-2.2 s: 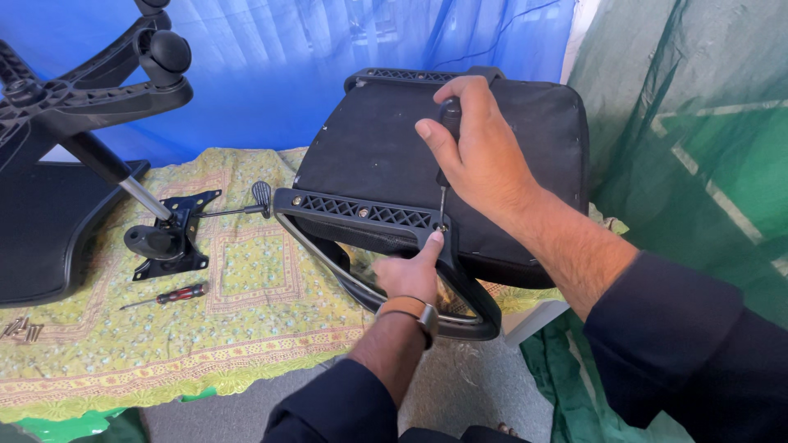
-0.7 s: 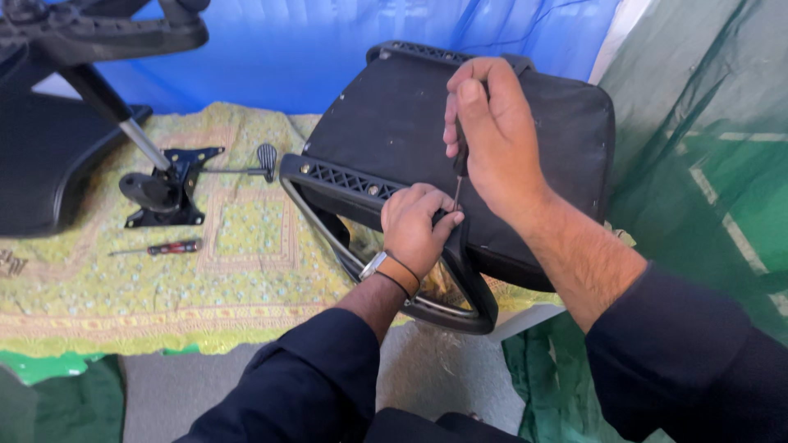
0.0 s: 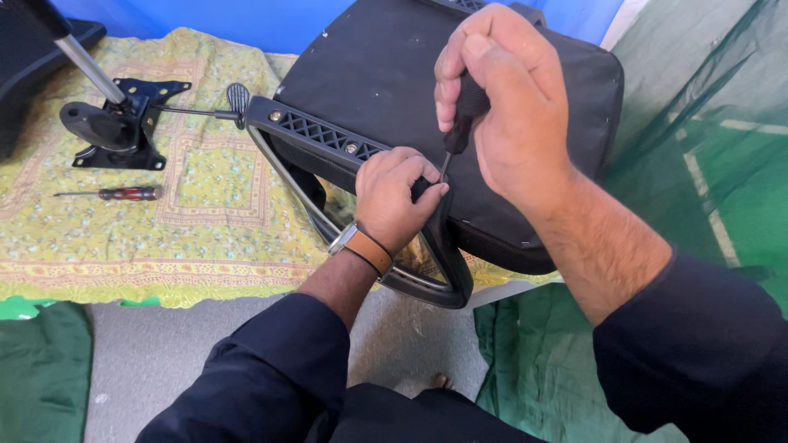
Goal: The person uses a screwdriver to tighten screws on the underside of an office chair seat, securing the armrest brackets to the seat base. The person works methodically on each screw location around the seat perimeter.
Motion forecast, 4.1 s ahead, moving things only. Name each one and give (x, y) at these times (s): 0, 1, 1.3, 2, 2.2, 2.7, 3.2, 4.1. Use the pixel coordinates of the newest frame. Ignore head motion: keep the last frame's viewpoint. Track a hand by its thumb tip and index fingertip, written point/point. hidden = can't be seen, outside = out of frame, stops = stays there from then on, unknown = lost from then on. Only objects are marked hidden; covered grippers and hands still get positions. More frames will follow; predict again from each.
black-handled screwdriver: (459, 129) (449, 100) (442, 84) (478, 82) (476, 84) (490, 81) (487, 84) (479, 85)
left hand: (443, 189)/(431, 182) (428, 187)/(422, 174) (429, 186)/(424, 175) (431, 204)/(420, 177) (426, 204)/(411, 178) (428, 199)/(419, 185) (428, 199)/(415, 190) (429, 202)/(410, 187)
right hand: (475, 44)/(460, 80) (474, 27)/(465, 44) (451, 30)/(449, 39) (470, 96)/(479, 44) (480, 85)/(468, 39) (490, 95)/(473, 38) (504, 73)/(472, 42) (473, 66)/(460, 29)

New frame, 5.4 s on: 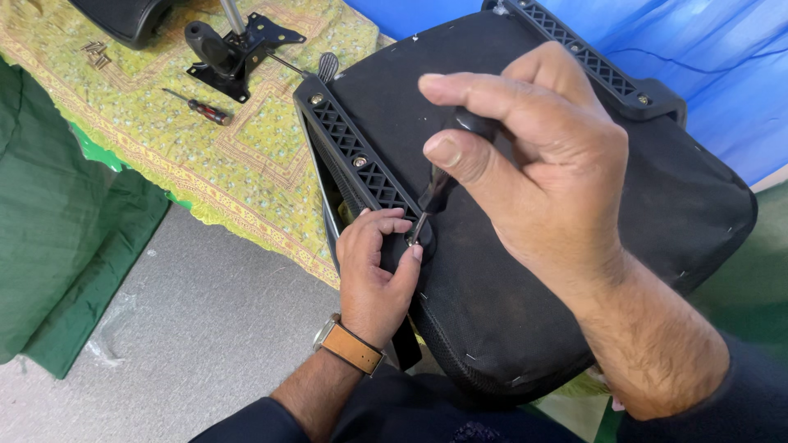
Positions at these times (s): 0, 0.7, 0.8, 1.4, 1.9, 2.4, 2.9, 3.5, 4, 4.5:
black-handled screwdriver: (445, 176) (454, 163) (452, 162) (431, 168) (428, 172) (426, 176) (431, 180) (429, 186) stops
right hand: (448, 144)/(442, 92) (483, 116)/(458, 76) (470, 122)/(445, 77) (441, 123)/(445, 74) (432, 133)/(430, 81) (437, 131)/(431, 75) (446, 123)/(434, 76) (443, 146)/(435, 101) (452, 141)/(426, 92) (421, 140)/(474, 101)

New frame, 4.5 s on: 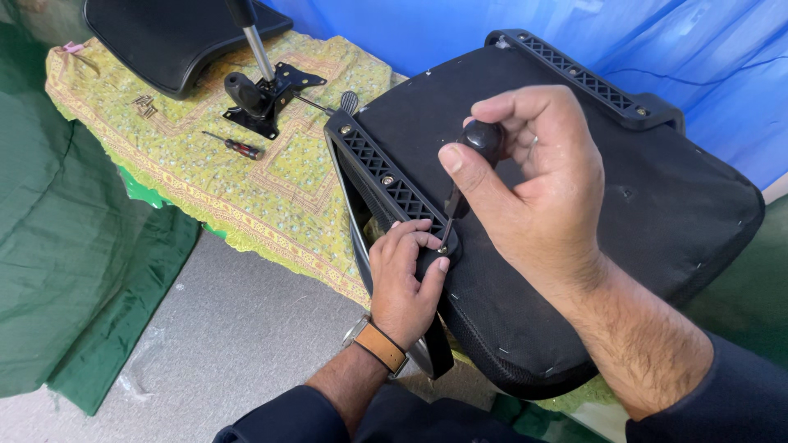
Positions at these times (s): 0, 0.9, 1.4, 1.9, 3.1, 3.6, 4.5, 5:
right hand: (451, 148)/(493, 113) (457, 153)/(492, 134) (458, 156)/(492, 137) (451, 153)/(467, 136) (455, 172)/(449, 129) (452, 173)/(480, 133) (476, 141)/(456, 127) (476, 149)/(473, 102)

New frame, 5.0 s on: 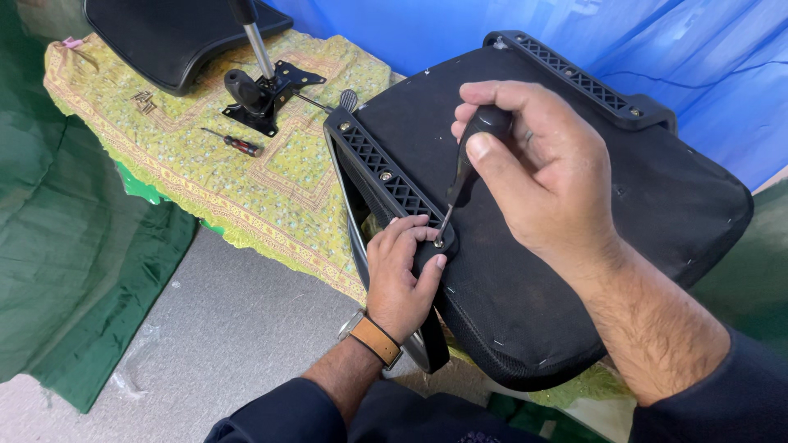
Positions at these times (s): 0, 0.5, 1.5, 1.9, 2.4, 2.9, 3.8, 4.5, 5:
black-handled screwdriver: (465, 170) (459, 178) (469, 187) (458, 183) (463, 182) (466, 173) (454, 183) (457, 183) (459, 176)
left hand: (439, 263)/(435, 236) (437, 263)/(433, 235) (457, 266)/(433, 240) stops
right hand: (475, 143)/(473, 97) (458, 156)/(451, 106) (469, 171)/(459, 115) (452, 167)/(468, 117) (449, 164)/(459, 120) (449, 163)/(455, 93) (451, 159)/(459, 120) (437, 163)/(461, 116) (473, 155)/(468, 127)

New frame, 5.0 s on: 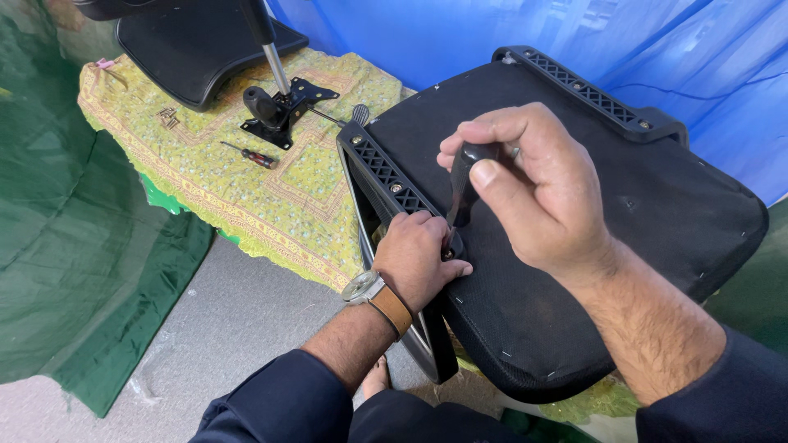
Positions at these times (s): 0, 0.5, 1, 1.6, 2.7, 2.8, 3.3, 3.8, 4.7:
black-handled screwdriver: (464, 191) (464, 198) (469, 194) (462, 190) (473, 208) (468, 192) (477, 189) (475, 187) (488, 189)
right hand: (478, 171)/(473, 144) (476, 176)/(464, 153) (490, 164)/(468, 148) (441, 184)/(446, 129) (471, 143)/(463, 171) (479, 132)/(466, 143) (498, 110)/(475, 145) (494, 105)/(468, 141) (516, 75)/(494, 131)

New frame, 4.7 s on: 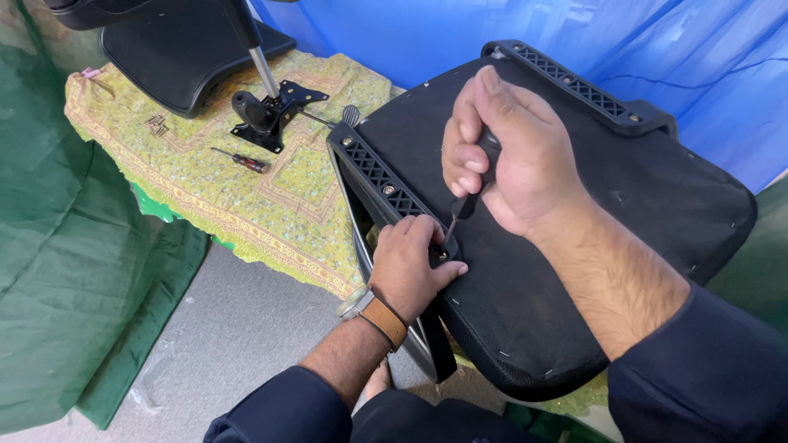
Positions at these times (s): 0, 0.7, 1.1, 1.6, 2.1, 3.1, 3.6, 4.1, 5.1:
black-handled screwdriver: (473, 187) (452, 184) (448, 189) (460, 198) (452, 200) (455, 199) (455, 198) (461, 199) (437, 205)
left hand: (461, 271)/(438, 244) (448, 259)/(413, 263) (445, 259)/(441, 257) (447, 257)/(439, 255) (449, 256)/(436, 259) (449, 258)/(435, 261) (450, 260)/(438, 259) (452, 260)/(445, 260) (448, 254)/(435, 265)
right hand: (494, 72)/(476, 129) (427, 141)/(452, 139) (460, 161)/(439, 137) (434, 170)/(457, 142) (423, 174)/(438, 139) (442, 164)/(438, 131) (431, 182)/(437, 135) (440, 176)/(444, 132) (429, 176)/(422, 143)

